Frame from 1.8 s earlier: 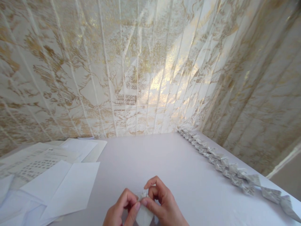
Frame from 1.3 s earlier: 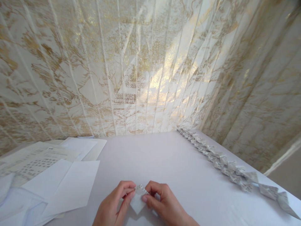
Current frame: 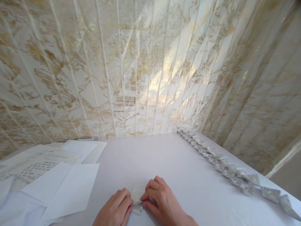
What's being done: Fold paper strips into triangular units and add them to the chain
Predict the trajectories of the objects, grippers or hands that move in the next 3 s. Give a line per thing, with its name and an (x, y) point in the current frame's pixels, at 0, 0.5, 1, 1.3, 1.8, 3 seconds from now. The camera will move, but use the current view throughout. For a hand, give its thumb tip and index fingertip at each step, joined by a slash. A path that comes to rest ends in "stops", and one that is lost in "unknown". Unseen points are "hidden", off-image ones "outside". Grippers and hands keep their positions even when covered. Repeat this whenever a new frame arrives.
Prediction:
small folded printed paper piece: (137, 202) (136, 205) (138, 209) (138, 210) (138, 209) (135, 211)
right hand: (144, 202)/(140, 204) (145, 197)/(145, 202) (147, 199)/(145, 201) (147, 197)/(144, 198) (147, 198)/(144, 199) (138, 205)/(137, 201)

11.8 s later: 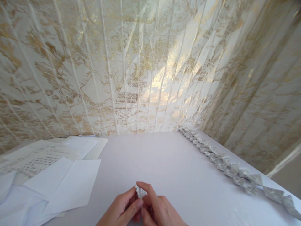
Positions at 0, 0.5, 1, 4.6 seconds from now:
small folded printed paper piece: (141, 193) (142, 197) (143, 199) (140, 191)
left hand: (145, 198)/(140, 211) (145, 198)/(143, 203) (143, 200)/(144, 186) unknown
right hand: (145, 213)/(134, 187) (143, 206)/(136, 185) (147, 196)/(136, 197) (144, 196)/(142, 188)

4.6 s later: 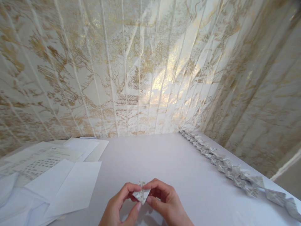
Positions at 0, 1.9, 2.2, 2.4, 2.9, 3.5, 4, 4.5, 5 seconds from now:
small folded printed paper piece: (142, 194) (142, 208) (151, 196) (138, 195) (141, 205) (142, 200) (143, 197) (142, 196) (144, 199)
right hand: (145, 198)/(143, 191) (144, 200)/(141, 188) (149, 198)/(146, 179) (144, 212)/(137, 184) (142, 209)/(139, 210) (146, 196)/(142, 194) (147, 192)/(149, 197) (148, 191)/(148, 196) (147, 194)/(150, 200)

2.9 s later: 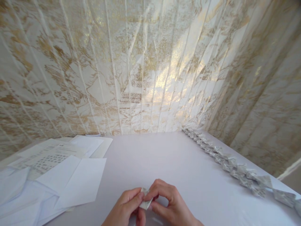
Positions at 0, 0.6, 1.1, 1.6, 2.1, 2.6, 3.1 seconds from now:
small folded printed paper piece: (145, 200) (147, 196) (147, 193) (146, 192) (148, 195) (146, 190) (146, 191)
left hand: (148, 191)/(148, 206) (148, 192)/(150, 214) unknown
right hand: (146, 204)/(143, 205) (151, 192)/(146, 189) (152, 188)/(153, 193) (152, 186)/(152, 192) (151, 190)/(154, 196) (150, 188)/(152, 192) (148, 191)/(152, 193)

